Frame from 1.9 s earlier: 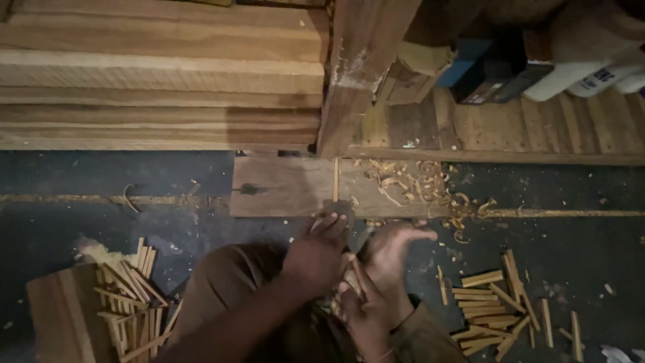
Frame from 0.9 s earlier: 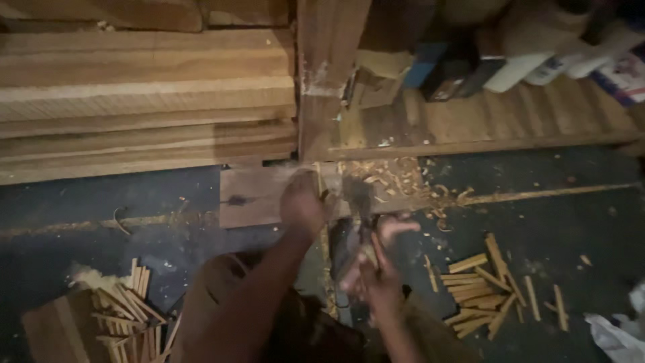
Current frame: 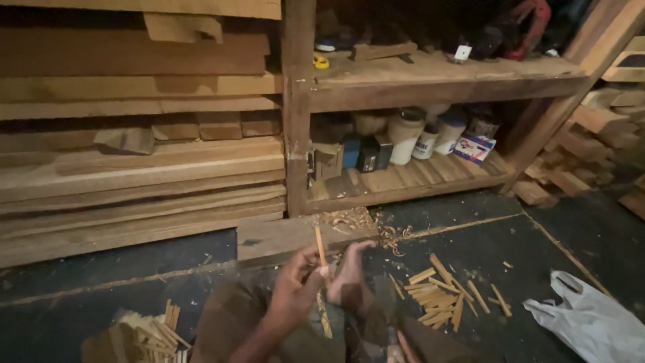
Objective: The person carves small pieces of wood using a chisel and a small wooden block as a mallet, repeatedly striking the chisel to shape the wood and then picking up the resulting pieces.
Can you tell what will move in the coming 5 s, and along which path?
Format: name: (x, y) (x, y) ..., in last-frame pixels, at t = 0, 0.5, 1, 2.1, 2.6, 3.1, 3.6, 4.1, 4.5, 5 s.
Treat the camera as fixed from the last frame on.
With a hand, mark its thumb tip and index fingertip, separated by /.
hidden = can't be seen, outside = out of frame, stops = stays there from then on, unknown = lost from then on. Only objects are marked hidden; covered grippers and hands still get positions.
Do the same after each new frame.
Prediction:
wide chisel with wooden handle: (393, 348) (427, 348) (458, 328) (335, 261) (330, 272) (319, 275) (315, 263) (315, 246) (337, 267) (357, 259)
thin wooden peg: (321, 249) (322, 297) (320, 253) (308, 234) (308, 232) stops
left hand: (328, 269)/(321, 247) (315, 303)/(319, 259) (301, 251)/(293, 249) (309, 234)/(299, 235) (307, 232)/(298, 233) (309, 239)/(309, 238) (317, 259)/(314, 247) (314, 244)/(313, 234) (316, 240)/(316, 233) (313, 233)/(313, 229)
right hand: (408, 330)/(416, 308) (431, 358)/(442, 328) outside/(458, 334) (333, 274)/(341, 264) (331, 286)/(336, 276) (320, 286)/(325, 276) (316, 275)/(322, 263) (317, 260)/(322, 245) (338, 283)/(345, 272) (372, 268)/(360, 264)

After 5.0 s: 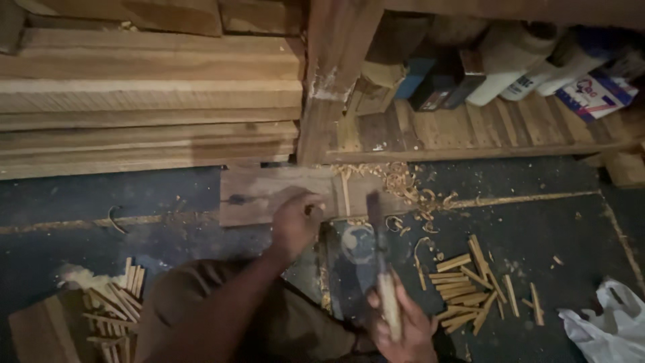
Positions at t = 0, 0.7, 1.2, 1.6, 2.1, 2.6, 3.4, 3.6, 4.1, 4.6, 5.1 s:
wide chisel with wooden handle: (382, 264) (424, 273) (438, 291) outside outside (602, 309) (584, 315) (565, 305) (300, 231) (356, 235) (355, 241)
thin wooden peg: (346, 194) (364, 189) (348, 278) hidden hidden hidden hidden hidden hidden hidden hidden
thin wooden peg: hidden hidden hidden hidden hidden hidden (480, 295) (416, 280) (244, 179) (304, 189) (318, 189)
left hand: (320, 208)/(321, 198) (355, 199)/(358, 179) (346, 254)/(359, 234) (382, 276)/(388, 259) (418, 307)/(424, 298) (442, 290)/(446, 282) (442, 299)/(446, 292) (403, 291)/(403, 283) (250, 194)/(245, 182) (303, 202)/(300, 197) (320, 192)/(315, 199)
right hand: (403, 290)/(384, 270) (441, 312)/(428, 275) (453, 331)/(437, 295) outside/(618, 354) outside/(640, 335) (620, 350)/(594, 309) (601, 346)/(568, 319) (575, 341)/(562, 308) (311, 261)/(315, 238) (355, 262)/(365, 243) (354, 263)/(364, 245)

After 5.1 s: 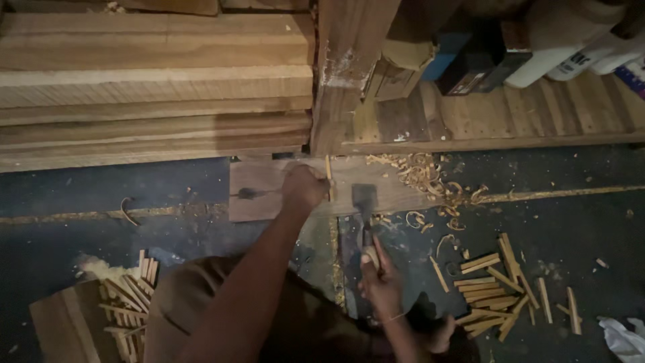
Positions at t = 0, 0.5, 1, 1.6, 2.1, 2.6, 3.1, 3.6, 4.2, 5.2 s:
wide chisel with wooden handle: (367, 234) (349, 252) (347, 252) (340, 219) (349, 256) (341, 252) (338, 200) (349, 252) (340, 212) (338, 247)
thin wooden peg: (329, 177) (330, 180) (330, 181) (330, 164) stops
left hand: (331, 180)/(325, 187) (333, 184)/(311, 178) (333, 186)/(315, 178) (339, 233)/(340, 205) (353, 263)/(351, 238) (344, 261)/(340, 233) (338, 201)/(341, 180) (351, 263)/(346, 232) (336, 220)/(341, 198) (341, 254)/(340, 227)
right hand: (364, 257)/(376, 238) (355, 281)/(360, 258) (351, 279)/(356, 257) (343, 249)/(350, 223) (356, 281)/(359, 259) (346, 284)/(350, 260) (336, 223)/(346, 202) (352, 282)/(357, 257) (339, 239)/(347, 216) (339, 277)/(344, 253)

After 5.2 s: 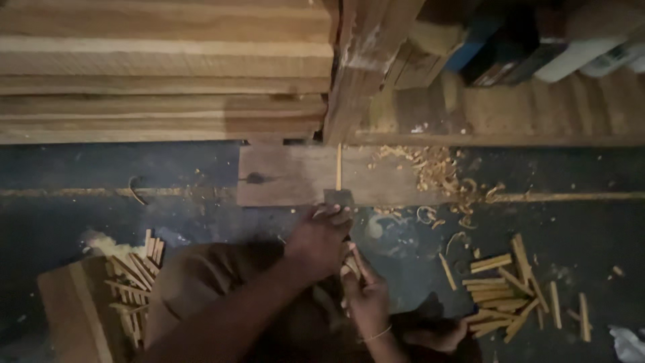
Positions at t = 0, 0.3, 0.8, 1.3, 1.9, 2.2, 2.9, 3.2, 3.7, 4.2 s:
wide chisel with wooden handle: (345, 242) (348, 201) (399, 226) (365, 232) (364, 231) (365, 230) (352, 238) (351, 238) (351, 241) (346, 199)
left hand: (348, 249)/(348, 222) (344, 210)/(352, 184) (359, 203)/(360, 183) (338, 167)/(325, 160) (331, 164)/(316, 154) (330, 163)/(316, 151) (334, 164)/(311, 154) (335, 166)/(312, 159) (342, 191)/(333, 179) (345, 203)/(349, 176)
right hand: (345, 272)/(351, 247) (346, 229)/(354, 207) (395, 250)/(408, 235) (360, 257)/(371, 237) (359, 254)/(370, 232) (361, 255)/(372, 234) (354, 269)/(363, 245) (352, 268)/(362, 243) (351, 268)/(359, 244) (347, 228)/(354, 204)

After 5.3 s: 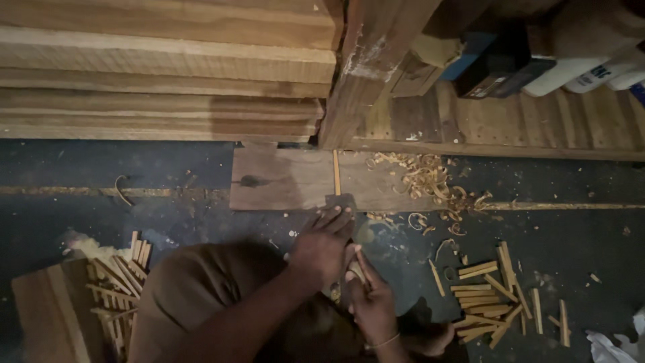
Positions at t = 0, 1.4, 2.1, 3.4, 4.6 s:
wide chisel with wooden handle: (348, 248) (379, 242) (362, 241) (344, 245) (353, 221)
left hand: (354, 248)/(349, 221) (334, 168)/(326, 161) (337, 170)/(317, 158) (341, 173)/(318, 165) (352, 231)/(356, 207)
right hand: (348, 275)/(357, 249) (378, 268)/(386, 249) (359, 265)/(371, 242) (345, 272)/(354, 248) (353, 252)/(360, 231)

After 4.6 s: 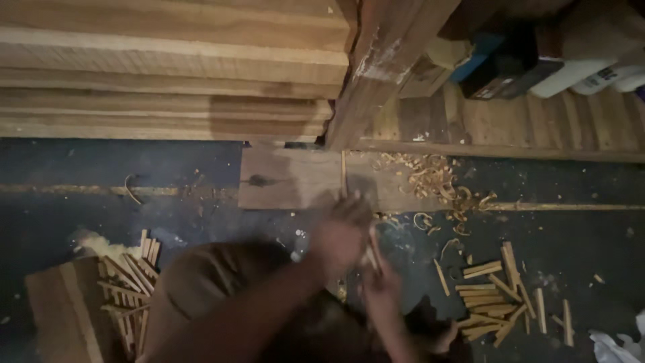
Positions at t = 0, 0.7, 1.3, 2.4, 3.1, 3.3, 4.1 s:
wide chisel with wooden handle: (365, 230) (359, 219) (387, 244) (419, 231) (362, 256) (364, 254) (371, 257)
thin wooden peg: (344, 173) (344, 173) (344, 173) (356, 181) stops
left hand: (364, 240)/(368, 217) (359, 223)/(364, 200) (371, 219)/(370, 209) (351, 181)/(333, 169) (356, 197)/(352, 190) (365, 259)/(360, 236) (370, 263)/(370, 234)
right hand: (364, 261)/(371, 240) (358, 249)/(366, 222) (383, 267)/(394, 249) (416, 267)/(429, 242) (361, 281)/(369, 256) (361, 282)/(369, 257) (366, 289)/(379, 262)

